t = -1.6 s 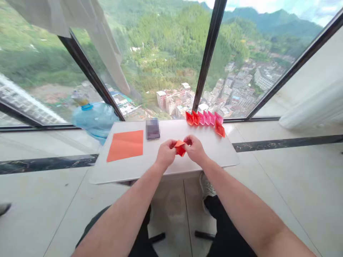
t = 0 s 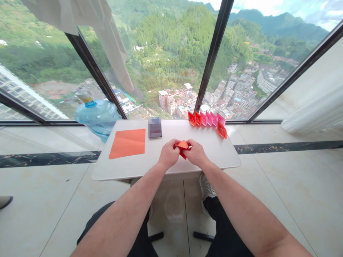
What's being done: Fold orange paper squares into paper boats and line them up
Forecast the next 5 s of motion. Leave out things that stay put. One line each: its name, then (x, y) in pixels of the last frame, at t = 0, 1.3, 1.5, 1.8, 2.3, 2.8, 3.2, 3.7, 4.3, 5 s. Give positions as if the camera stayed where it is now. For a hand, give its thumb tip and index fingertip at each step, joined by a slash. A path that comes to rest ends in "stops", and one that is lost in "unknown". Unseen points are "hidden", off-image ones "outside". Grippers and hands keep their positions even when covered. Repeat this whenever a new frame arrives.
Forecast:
left hand: (178, 149)/(183, 146) (183, 154)/(184, 135) (183, 155)/(184, 135) (185, 154)/(184, 134) (187, 153)/(183, 131) (189, 154)/(182, 132) (187, 153)/(182, 135) (184, 153)/(186, 133) (182, 145)/(183, 141) (182, 145)/(183, 143)
right hand: (184, 151)/(183, 147) (187, 152)/(185, 143) (186, 154)/(184, 142) (186, 152)/(185, 140) (185, 146)/(188, 138) (184, 150)/(186, 146) (184, 150)/(184, 147) (191, 148)/(188, 148) (188, 152)/(182, 149) (189, 149)/(186, 152)

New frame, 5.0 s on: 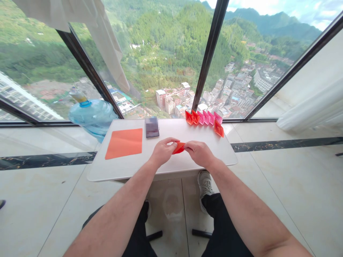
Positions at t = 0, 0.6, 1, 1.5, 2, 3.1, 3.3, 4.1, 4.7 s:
orange paper boat: (179, 148) (176, 140) (171, 138) (173, 136) (178, 135) (173, 137) (172, 137) (175, 137) (178, 138)
left hand: (179, 144)/(180, 142) (170, 135)/(168, 137) (162, 133)/(161, 135) (164, 132)/(165, 132) (177, 138)/(175, 132) (168, 134)/(171, 132) (168, 135)/(170, 134) (171, 134)/(169, 135) (173, 136)/(171, 137)
right hand: (186, 148)/(183, 151) (189, 142)/(185, 144) (188, 143)/(184, 143) (188, 142)/(185, 142) (190, 140)/(188, 139) (181, 146)/(180, 142) (181, 146)/(180, 144) (186, 142)/(186, 142) (181, 143)/(183, 142)

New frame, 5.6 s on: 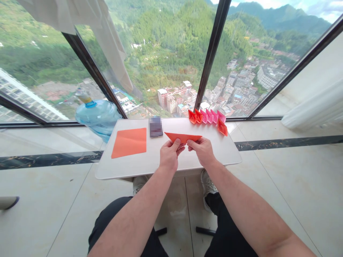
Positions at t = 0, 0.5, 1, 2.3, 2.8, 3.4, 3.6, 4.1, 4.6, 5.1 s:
orange paper boat: (183, 138) (182, 139) (182, 139) (182, 141) (179, 144) (194, 136) (209, 128) (216, 127) stops
left hand: (181, 138)/(179, 139) (184, 141)/(181, 140) (185, 142)/(182, 140) (186, 145)/(183, 140) (181, 145)/(179, 140) (185, 140)/(176, 134) (188, 142)/(177, 136) (186, 144)/(180, 138) stops
right hand: (187, 141)/(188, 140) (187, 141)/(188, 142) (187, 142)/(187, 143) (186, 147)/(185, 149) (186, 148)/(186, 147) (199, 147)/(199, 152) (211, 139)/(211, 143) (219, 136)/(218, 138) (216, 136)/(217, 137) (216, 136)/(217, 136)

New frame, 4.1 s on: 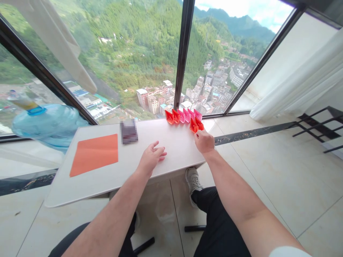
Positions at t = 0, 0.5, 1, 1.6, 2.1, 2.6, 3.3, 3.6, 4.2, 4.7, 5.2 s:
orange paper square: (95, 153) (95, 153) (95, 153) (95, 153) (95, 153) (95, 155) (92, 155) (95, 142) (161, 143) (172, 142) (162, 148)
left hand: (164, 148)/(158, 142) (164, 148)/(158, 142) (164, 148)/(158, 142) (127, 146)/(125, 146) (107, 160)/(109, 151) (112, 166)/(109, 153) (104, 156)/(105, 155) (88, 147)/(82, 147) (155, 141)/(155, 139) (161, 139)/(160, 136) (145, 148)/(146, 143)
right hand: (197, 134)/(197, 137) (195, 135)/(196, 135) (194, 135)/(196, 135) (165, 144)/(165, 146) (121, 164)/(120, 155) (120, 160)/(118, 157) (119, 154)/(116, 156) (123, 147)/(122, 148) (171, 142)/(171, 140) (185, 137)/(184, 134) (178, 140)/(177, 137)

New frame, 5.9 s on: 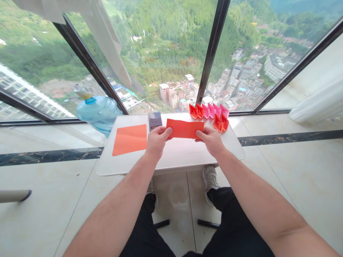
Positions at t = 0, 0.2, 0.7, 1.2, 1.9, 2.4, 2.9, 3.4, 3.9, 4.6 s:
orange paper square: (185, 129) (185, 129) (184, 130) (184, 130) (184, 130) (183, 130) (183, 130) (196, 154) (196, 155) (189, 150)
left hand: (173, 128)/(171, 131) (173, 127)/(171, 131) (172, 128)/(171, 130) (171, 128)/(170, 130) (171, 127)/(170, 131) (171, 127)/(169, 132) (171, 128)/(170, 132) (186, 143)/(183, 146) (186, 144)/(183, 147) (185, 135)/(181, 139)
right hand: (196, 131)/(194, 130) (195, 131)/(194, 131) (194, 132)/(194, 130) (194, 132)/(193, 130) (194, 132)/(193, 131) (194, 132)/(193, 131) (194, 133)/(193, 131) (188, 139)/(189, 140) (188, 139)/(190, 141) (189, 133)/(190, 135)

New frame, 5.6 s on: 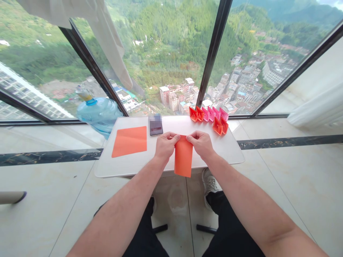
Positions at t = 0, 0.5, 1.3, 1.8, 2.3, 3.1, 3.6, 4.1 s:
orange paper square: (183, 156) (183, 152) (183, 156) (185, 145) (186, 148) stops
left hand: (182, 134)/(179, 138) (182, 138)/(180, 142) (185, 145)/(182, 149) (175, 141)/(171, 144) (171, 139)/(173, 139) (179, 149)/(182, 148) (179, 149)/(182, 148) (180, 149)/(184, 147)
right hand: (187, 137)/(189, 141) (190, 134)/(191, 138) (188, 139)/(192, 143) (193, 133)/(195, 136) (193, 135)/(195, 138) (190, 144)/(187, 146) (190, 147)/(185, 148) (190, 148)/(185, 148)

